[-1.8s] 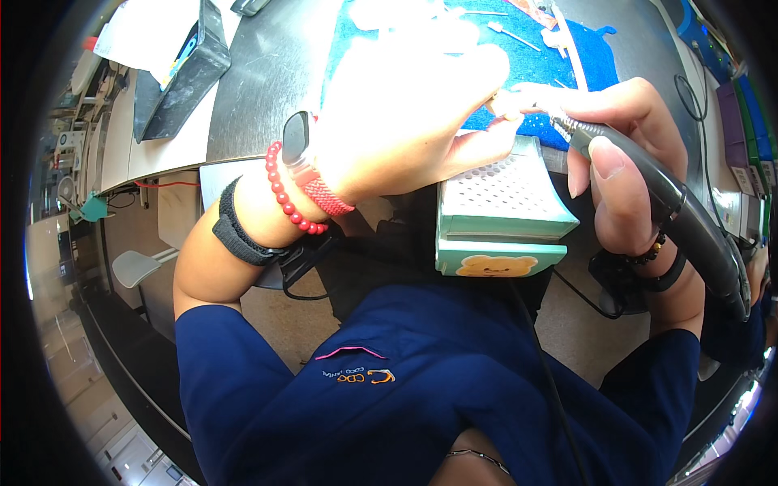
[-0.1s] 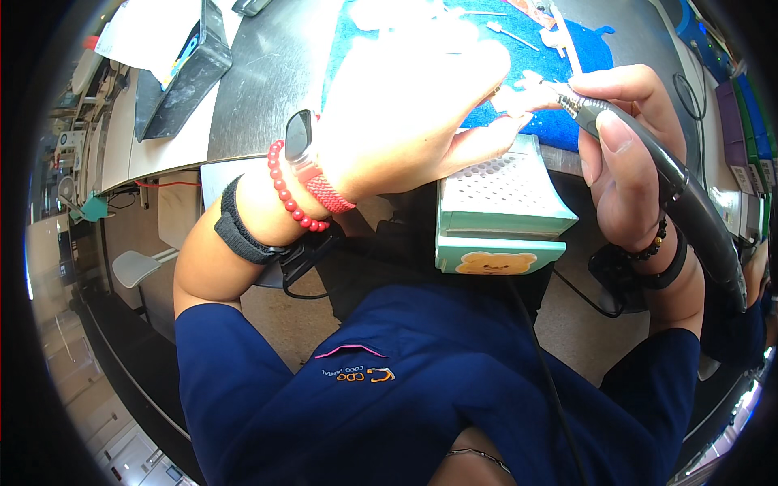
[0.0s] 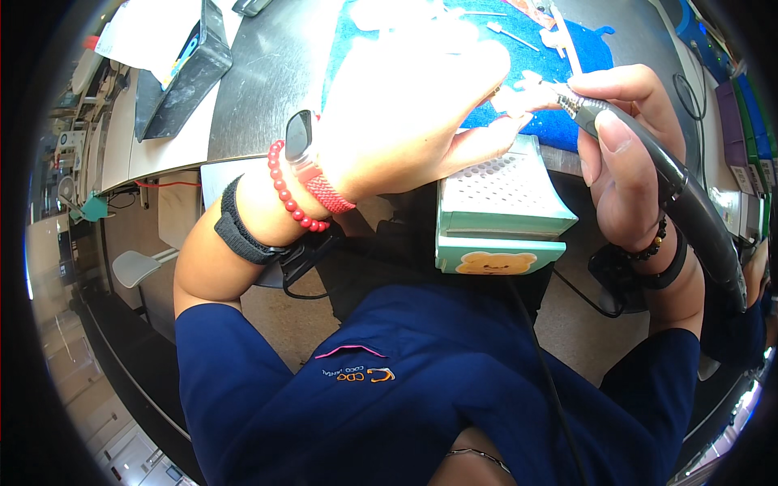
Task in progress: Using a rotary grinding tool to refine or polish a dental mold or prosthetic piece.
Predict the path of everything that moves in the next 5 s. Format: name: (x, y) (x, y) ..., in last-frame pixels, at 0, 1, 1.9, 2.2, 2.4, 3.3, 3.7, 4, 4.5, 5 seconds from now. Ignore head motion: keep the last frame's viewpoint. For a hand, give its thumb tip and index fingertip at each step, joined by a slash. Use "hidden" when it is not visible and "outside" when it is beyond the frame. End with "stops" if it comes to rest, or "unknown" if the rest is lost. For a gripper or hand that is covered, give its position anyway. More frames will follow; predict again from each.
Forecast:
left hand: (502, 126)/(501, 69) (502, 125)/(499, 68) (498, 128)/(493, 72) (498, 129)/(493, 75) (496, 129)/(491, 75) (497, 129)/(487, 75) (495, 130)/(491, 69) (494, 129)/(492, 60) (495, 131)/(485, 75) (506, 144)/(499, 84)
right hand: (615, 129)/(579, 81) (603, 129)/(570, 78) (598, 125)/(565, 79) (595, 122)/(563, 78) (595, 123)/(562, 78) (585, 126)/(553, 80) (581, 125)/(550, 79) stops

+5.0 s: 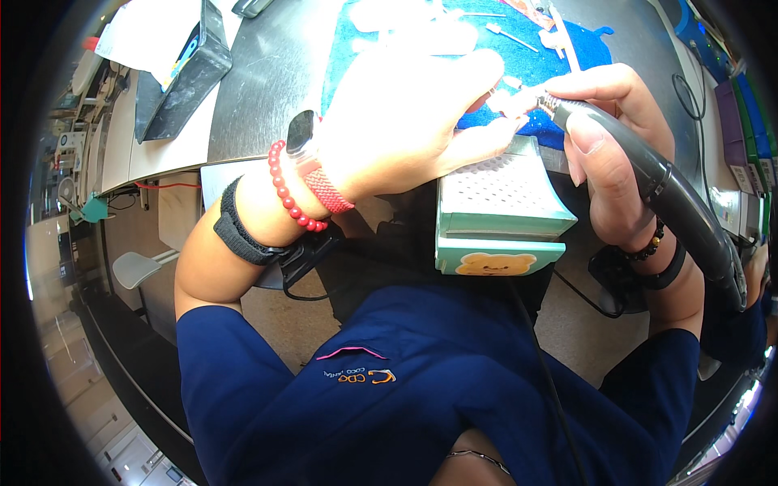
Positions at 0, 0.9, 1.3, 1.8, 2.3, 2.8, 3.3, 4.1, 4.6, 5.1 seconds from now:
black rotary grinding handpiece: (658, 181) (657, 180) (656, 179) (654, 179) (655, 181) (655, 181) (653, 183) (647, 184) (641, 188) (633, 190)
left hand: (506, 144)/(498, 85) (506, 142)/(504, 80) (490, 130)/(491, 67) (500, 140)/(502, 71) (489, 130)/(481, 81) (498, 126)/(492, 78) (500, 130)/(497, 80) (485, 131)/(487, 69) (480, 134)/(477, 82) (478, 136)/(483, 70)
right hand: (578, 129)/(548, 81) (575, 132)/(547, 82) (573, 131)/(545, 81) (583, 132)/(555, 83) (581, 133)/(554, 82) (582, 134)/(554, 87) (582, 139)/(556, 87) (571, 152)/(547, 95) (561, 152)/(543, 98) (552, 159)/(538, 104)

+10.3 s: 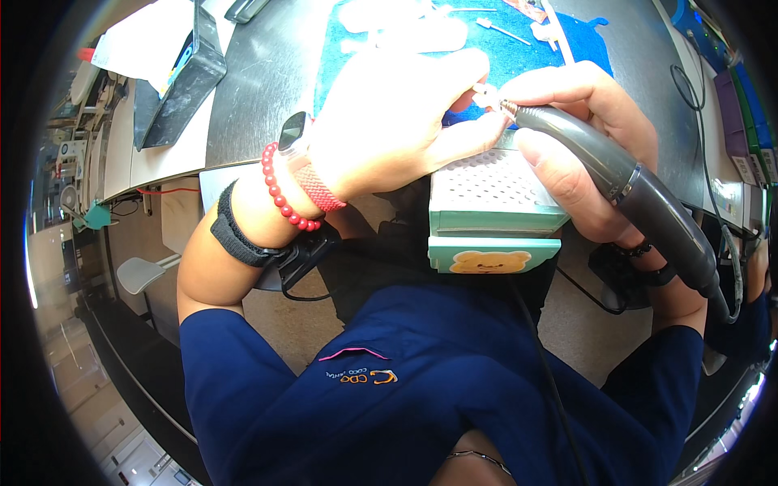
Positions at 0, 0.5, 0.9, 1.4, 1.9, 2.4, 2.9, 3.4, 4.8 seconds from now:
left hand: (466, 132)/(465, 67) (498, 131)/(464, 100) (500, 130)/(464, 102) (465, 132)/(465, 70) (498, 130)/(465, 101) (461, 133)/(460, 67) (462, 132)/(461, 67) (499, 132)/(468, 95) (498, 131)/(468, 94)

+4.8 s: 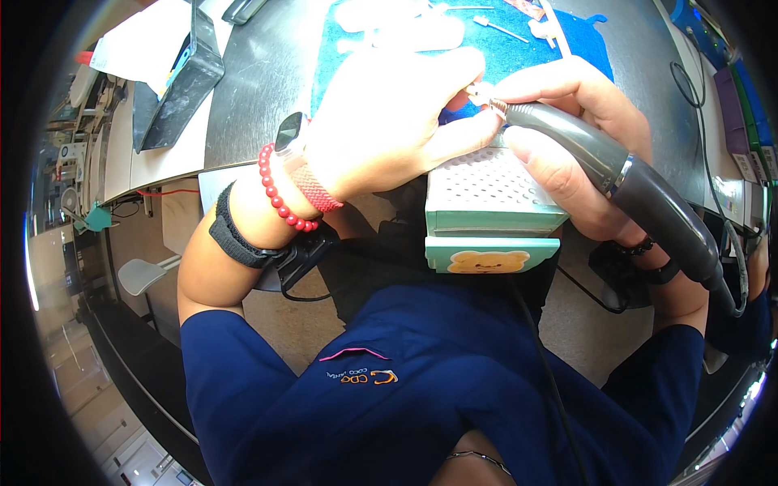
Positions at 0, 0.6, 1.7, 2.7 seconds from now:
left hand: (496, 129)/(465, 93) (495, 130)/(461, 100) (462, 130)/(460, 65) (458, 128)/(459, 66)

